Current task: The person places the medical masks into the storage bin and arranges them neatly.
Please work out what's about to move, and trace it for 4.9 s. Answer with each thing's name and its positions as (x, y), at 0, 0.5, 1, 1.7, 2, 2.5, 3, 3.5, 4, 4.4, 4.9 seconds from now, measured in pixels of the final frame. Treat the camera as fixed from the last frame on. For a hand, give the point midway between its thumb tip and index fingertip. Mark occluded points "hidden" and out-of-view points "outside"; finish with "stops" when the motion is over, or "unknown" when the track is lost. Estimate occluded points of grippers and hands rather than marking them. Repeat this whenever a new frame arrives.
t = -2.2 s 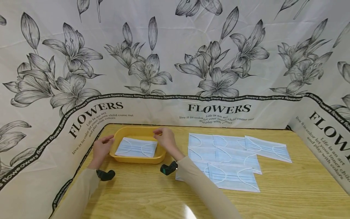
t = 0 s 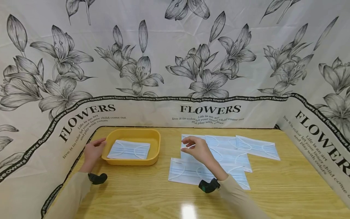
light blue medical mask: (230, 174) (230, 174) (230, 174) (230, 174) (230, 174) (230, 174) (230, 174) (226, 176) (226, 174) (223, 169) (217, 164)
right hand: (186, 145) (198, 153) (211, 155) (228, 158) (234, 160) (240, 163) (240, 166) (242, 166) (243, 163) (243, 159) (236, 153)

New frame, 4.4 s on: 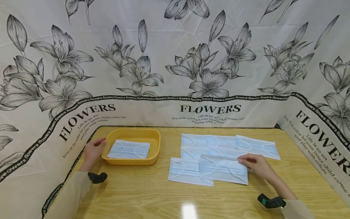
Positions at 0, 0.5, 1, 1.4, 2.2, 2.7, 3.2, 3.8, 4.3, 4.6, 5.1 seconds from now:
light blue medical mask: (223, 168) (217, 163) (205, 157) (195, 155) (175, 150) (164, 147) (153, 146) (140, 144) (132, 143) stops
right hand: (243, 159) (236, 153) (225, 148) (215, 146) (196, 140) (185, 135) (174, 135) (162, 134) (153, 133) (151, 132) (149, 133)

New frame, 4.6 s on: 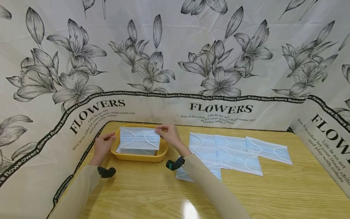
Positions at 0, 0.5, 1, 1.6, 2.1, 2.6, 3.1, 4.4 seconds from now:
light blue medical mask: (139, 139) (138, 140) (137, 142) (137, 144) stops
right hand: (161, 129) (158, 130) (156, 132) (156, 134) (157, 134) (158, 132) (164, 130) (194, 135)

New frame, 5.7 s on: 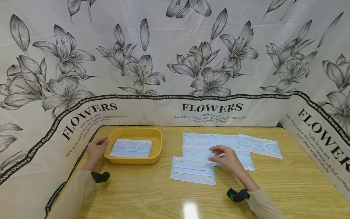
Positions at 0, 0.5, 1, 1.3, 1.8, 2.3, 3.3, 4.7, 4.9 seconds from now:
light blue medical mask: (193, 170) (193, 170) (193, 170) (193, 170) (193, 171) (193, 169) (185, 160) (149, 149) (145, 146)
right hand: (214, 153) (215, 160) (215, 163) (214, 162) (215, 160) (215, 158) (209, 148) (177, 139) (172, 137)

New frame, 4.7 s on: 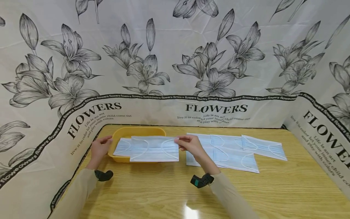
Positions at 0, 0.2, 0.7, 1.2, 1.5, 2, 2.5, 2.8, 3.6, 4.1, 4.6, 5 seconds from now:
light blue medical mask: (155, 149) (150, 146) (141, 143) (138, 142) (136, 142) (134, 143) (133, 145) (134, 146) stops
right hand: (181, 139) (176, 137) (167, 133) (162, 132) (159, 131) (156, 133) (154, 136) (154, 138) (155, 139) (156, 137) (158, 136) (162, 137)

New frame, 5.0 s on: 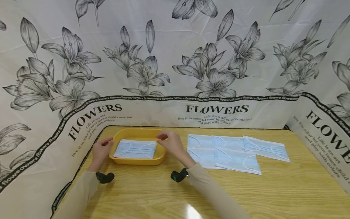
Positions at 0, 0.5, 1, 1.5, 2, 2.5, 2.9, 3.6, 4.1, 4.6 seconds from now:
right hand: (162, 138) (167, 139) (174, 142) (187, 144) (204, 149) (222, 153) (234, 154) (248, 156) (254, 155) (256, 155)

